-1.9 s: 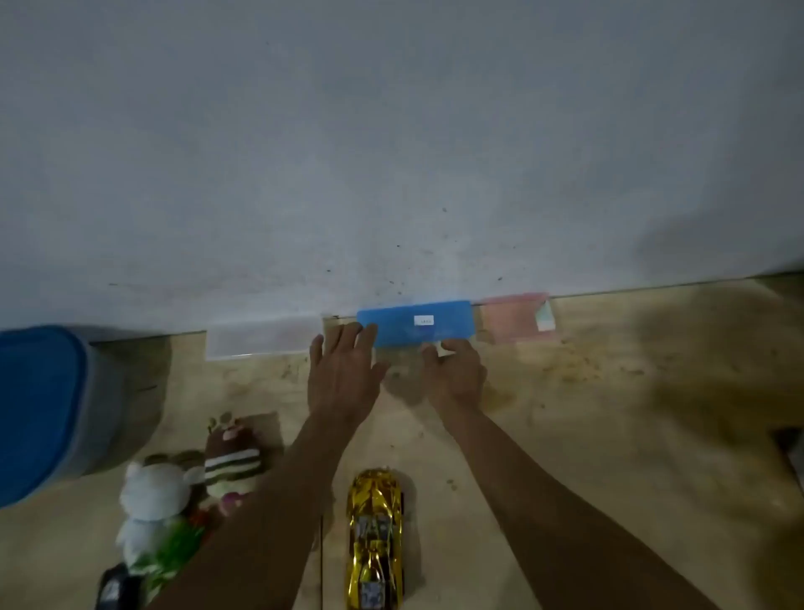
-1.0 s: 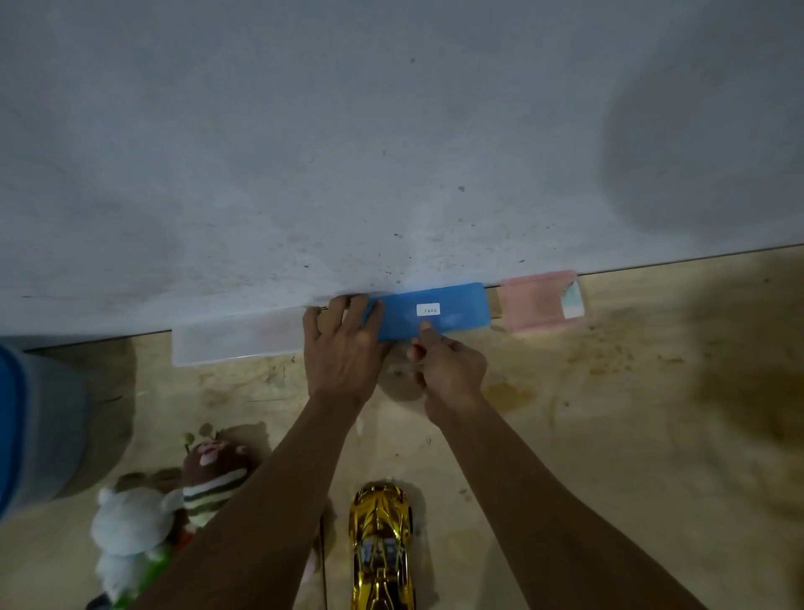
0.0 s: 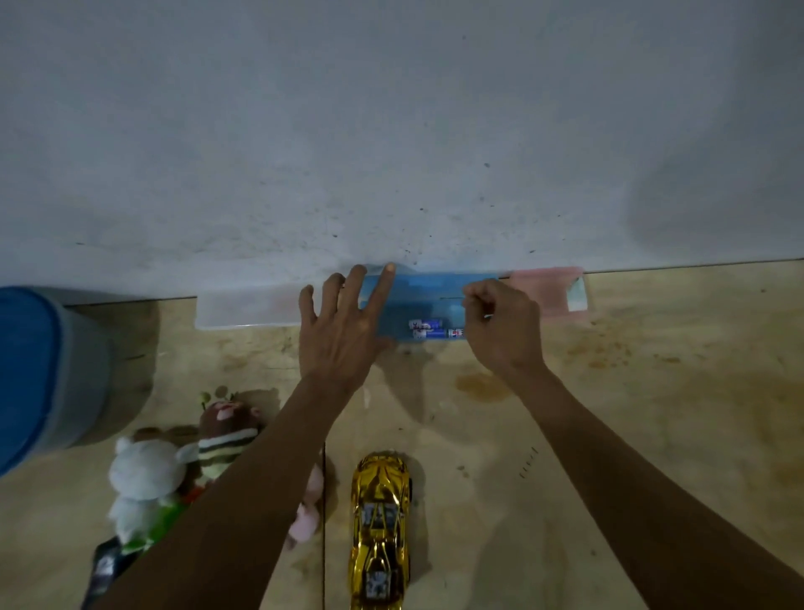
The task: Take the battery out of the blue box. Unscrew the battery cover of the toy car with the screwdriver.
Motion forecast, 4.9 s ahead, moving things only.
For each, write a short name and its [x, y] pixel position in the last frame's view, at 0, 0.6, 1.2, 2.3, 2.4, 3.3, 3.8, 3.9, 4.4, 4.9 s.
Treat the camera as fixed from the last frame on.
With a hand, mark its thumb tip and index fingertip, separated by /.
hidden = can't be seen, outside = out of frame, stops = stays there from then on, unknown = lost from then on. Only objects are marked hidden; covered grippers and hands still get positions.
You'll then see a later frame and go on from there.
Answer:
bunch of three blue batteries: [435, 330] [442, 319] [450, 308] [455, 363] stops
left hand: [387, 343]/[378, 268] [387, 339]/[378, 266] [388, 339]/[376, 264] [392, 336]/[376, 265] [391, 335]/[378, 265] [387, 333]/[378, 268] [390, 325]/[376, 304] [391, 322]/[375, 304] [378, 330]/[368, 297] [222, 335]/[208, 301]
right hand: [473, 299]/[463, 295] [409, 325]/[430, 321] [434, 291]/[444, 311] [434, 366]/[439, 364] [431, 361]/[437, 361] [466, 310]/[483, 264] [454, 316]/[460, 297] [452, 315]/[458, 297] [443, 320]/[447, 298] [259, 329]/[261, 336]

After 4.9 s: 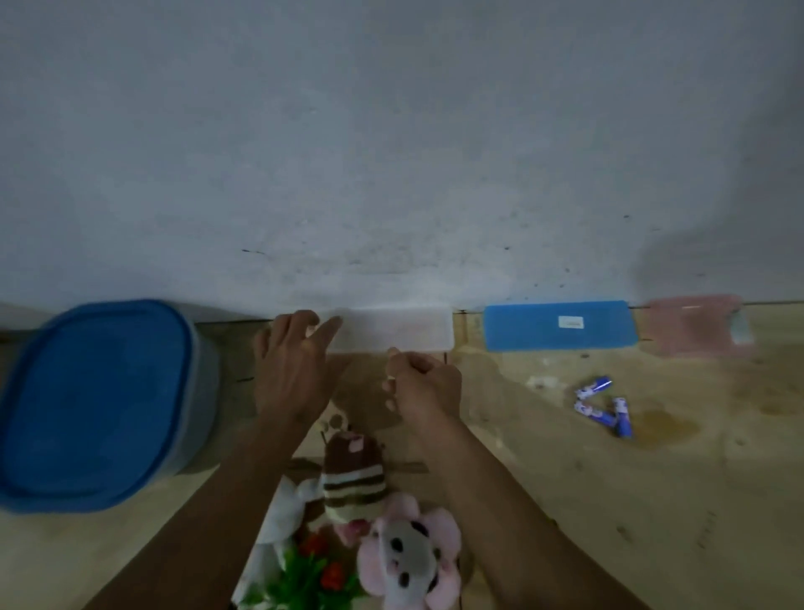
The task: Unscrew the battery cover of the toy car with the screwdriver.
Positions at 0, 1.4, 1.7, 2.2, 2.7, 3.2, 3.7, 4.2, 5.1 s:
clear plastic box: [387, 331] [359, 332] [364, 326] [368, 322] [391, 335] stops
red and clear screwdriver: hidden [357, 347] [357, 347] [360, 342] [521, 374] [759, 550] outside outside hidden
gold toy car: [532, 589] [532, 589] [532, 589] [532, 589] [532, 589] [532, 589] [532, 577] outside outside
left hand: [345, 359]/[331, 322] [344, 367]/[324, 295] [346, 364]/[324, 291] [340, 362]/[324, 293] [347, 358]/[325, 288] outside/[583, 524] outside/[591, 557] outside outside
right hand: [390, 352]/[389, 360] [374, 306]/[370, 318] [382, 322]/[376, 319] [374, 331]/[371, 329] [530, 336]/[537, 327] [746, 480]/[738, 469] outside/[798, 550] outside unknown

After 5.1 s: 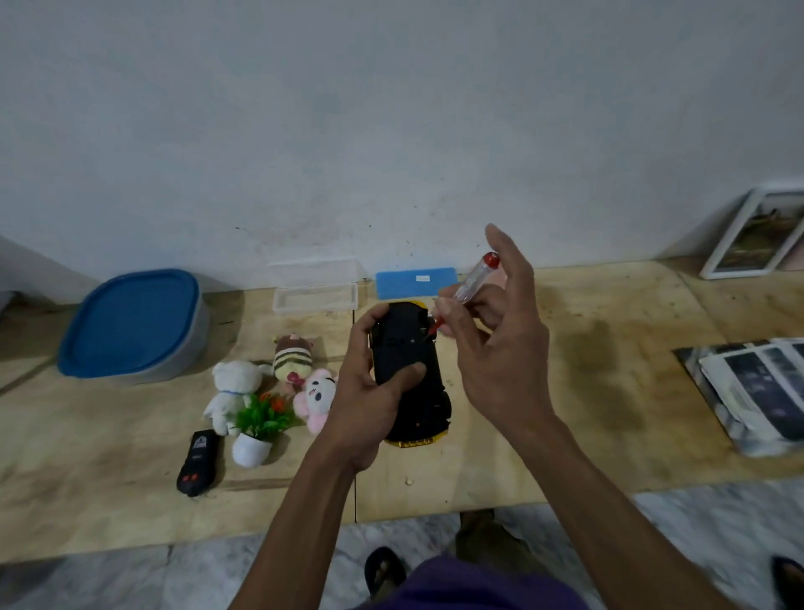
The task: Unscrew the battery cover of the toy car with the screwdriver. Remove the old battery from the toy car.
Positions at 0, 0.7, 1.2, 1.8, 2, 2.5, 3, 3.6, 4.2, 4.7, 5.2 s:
red and clear screwdriver: [462, 292] [460, 295] [433, 292] [428, 292] [421, 294] [422, 296] [448, 276] [412, 358] [422, 372] [461, 298] [422, 364]
gold toy car: [410, 374] [401, 373] [393, 376] [394, 380] [391, 383] [392, 384] [392, 391] [392, 401] [383, 411] [374, 390] [348, 393]
black battery cover: [407, 363] [373, 374] [325, 395] [321, 427] [309, 444] [303, 459] hidden hidden [246, 533] [421, 288] [408, 343]
blue and white AA battery: hidden hidden hidden hidden hidden hidden hidden hidden hidden [369, 372] [344, 372]
blue and white AA battery: hidden hidden hidden hidden hidden hidden hidden hidden hidden [372, 384] [347, 383]
blue and white AA battery: hidden hidden hidden hidden hidden hidden hidden hidden hidden [374, 396] [350, 393]
left hand: [421, 370]/[395, 309] [413, 369]/[385, 300] [408, 371]/[380, 301] [408, 377]/[378, 302] [406, 381]/[376, 306] [407, 384]/[376, 307] [411, 420]/[376, 313] [409, 430]/[376, 323] [398, 442]/[368, 340] [392, 428]/[356, 332] [372, 422]/[329, 338]
right hand: [448, 297]/[494, 231] [449, 292]/[501, 236] [426, 293]/[463, 221] [419, 287]/[449, 214] [417, 284]/[443, 207] [413, 288]/[439, 203] [438, 282]/[428, 252] [388, 372]/[378, 363] [395, 382]/[387, 374] [437, 311]/[434, 310] [416, 376]/[420, 377]

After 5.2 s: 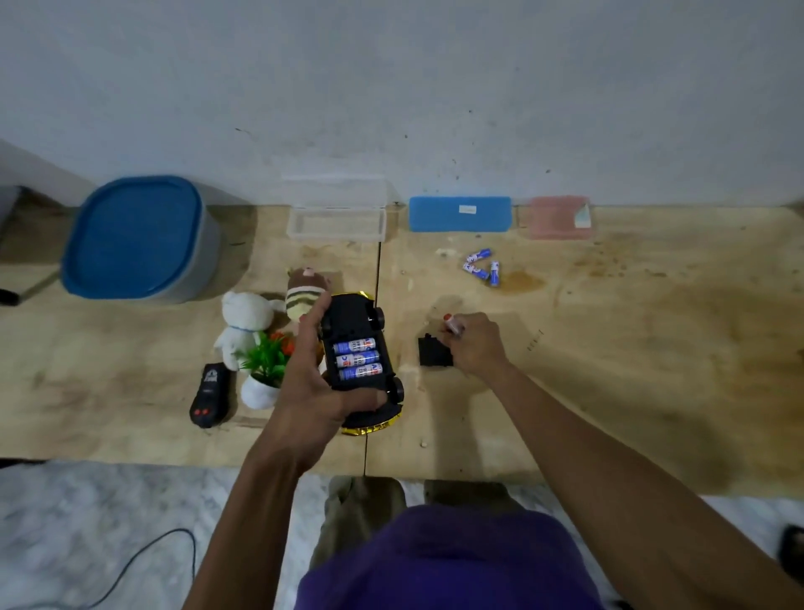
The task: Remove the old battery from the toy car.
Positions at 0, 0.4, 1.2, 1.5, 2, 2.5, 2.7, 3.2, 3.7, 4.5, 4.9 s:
red and clear screwdriver: [454, 326] [456, 329] [509, 345] [500, 353] hidden hidden hidden hidden [521, 410] stops
gold toy car: [361, 363] [347, 351] [393, 356] [400, 367] [418, 341] [422, 324] [419, 323] [426, 328] [431, 334] [444, 345] [438, 341]
black battery cover: [436, 351] [434, 350] [466, 379] stops
blue and white AA battery: [356, 345] [342, 334] [389, 338] [396, 349] [415, 324] [419, 308] [419, 304] [425, 307] [487, 302] [470, 322] [477, 311]
blue and white AA battery: [358, 358] [344, 347] [391, 351] [398, 362] [415, 339] [421, 323] [420, 321] [421, 325] [430, 330] [427, 338] [444, 336]
blue and white AA battery: [361, 371] [346, 359] [393, 364] [400, 374] [418, 353] [423, 339] [422, 336] [424, 340] [431, 345] [426, 354] [438, 352]
left hand: [384, 407]/[340, 299] [365, 393]/[329, 289] [410, 399]/[376, 292] [418, 411]/[384, 304] [433, 389]/[398, 273] [442, 371]/[407, 253] [439, 370]/[401, 252] [443, 372]/[408, 258] [446, 385]/[414, 262] [454, 398]/[432, 272] [452, 395]/[425, 268]
right hand: [445, 334]/[450, 340] [448, 341]/[439, 344] [504, 346]/[507, 349] [502, 341]/[503, 365] [458, 316]/[445, 310] [454, 307]/[442, 300] [451, 307]/[442, 301] [433, 303]/[445, 303] [447, 291]/[435, 289] [427, 341]/[421, 345] [426, 310]/[430, 316]

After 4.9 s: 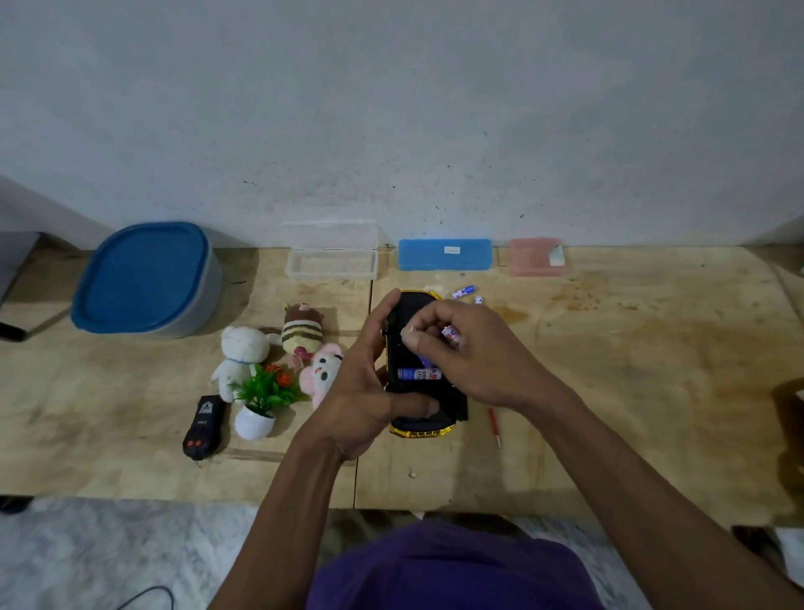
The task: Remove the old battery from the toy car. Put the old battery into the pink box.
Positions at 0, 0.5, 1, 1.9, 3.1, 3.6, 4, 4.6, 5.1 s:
gold toy car: [420, 363] [406, 357] [402, 350] [413, 356] [401, 407] [392, 406] [374, 386] stops
blue and white AA battery: [452, 335] hidden hidden [465, 355] hidden hidden hidden hidden hidden
blue and white AA battery: [423, 357] [444, 372] [466, 387] hidden hidden hidden hidden hidden hidden
blue and white AA battery: [420, 374] [404, 367] [403, 359] [411, 354] hidden hidden hidden hidden hidden
left hand: [433, 413]/[407, 298] [422, 406]/[387, 290] [417, 397]/[381, 286] [427, 399]/[395, 292] [407, 444]/[399, 362] [394, 431]/[375, 374] [462, 343]/[456, 310] [524, 274]/[514, 252] [522, 276]/[514, 254]
right hand: [407, 334]/[411, 339] [441, 348]/[433, 377] [441, 352]/[422, 360] [418, 345]/[420, 331] [473, 344]/[479, 374] [471, 370]/[470, 398] [562, 320]/[557, 339] [550, 254]/[543, 268] [555, 260]/[555, 268]

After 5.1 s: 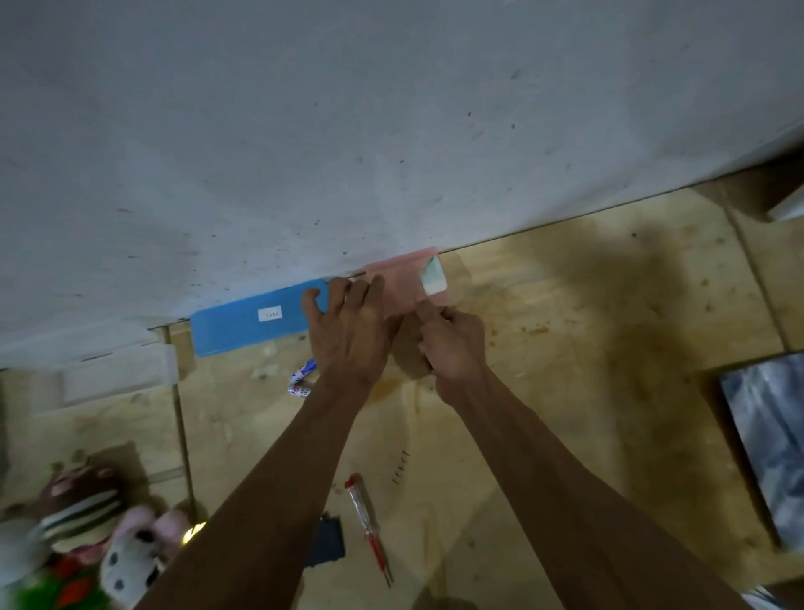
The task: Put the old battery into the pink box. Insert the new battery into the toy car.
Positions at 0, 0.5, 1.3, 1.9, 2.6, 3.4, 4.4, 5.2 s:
bunch of three blue batteries: [303, 379] [303, 379] [303, 379] [303, 379] [303, 379] [304, 394] [259, 493] outside
gold toy car: [195, 535] [195, 535] [195, 535] [195, 535] [195, 535] [248, 568] [215, 607] outside
blue and white AA battery: hidden [418, 274] [391, 272] [391, 272] [391, 272] [391, 272] hidden hidden
blue and white AA battery: hidden [424, 289] [385, 298] [385, 298] [385, 298] [385, 298] hidden hidden
blue and white AA battery: hidden [433, 284] [413, 299] [413, 299] [413, 299] [413, 299] hidden hidden
pink plastic box: [406, 282] [401, 259] [409, 280] stops
left hand: [386, 318]/[366, 290] [398, 316]/[364, 249] [389, 299]/[370, 258] [390, 307]/[379, 294] [274, 414]/[263, 384] [247, 554]/[194, 518] outside/[166, 533] outside
right hand: [419, 300]/[415, 325] [416, 250]/[407, 258] [430, 292]/[432, 244] [437, 314]/[435, 291] [336, 381]/[335, 361] [278, 393]/[306, 381] [232, 457]/[220, 457] outside

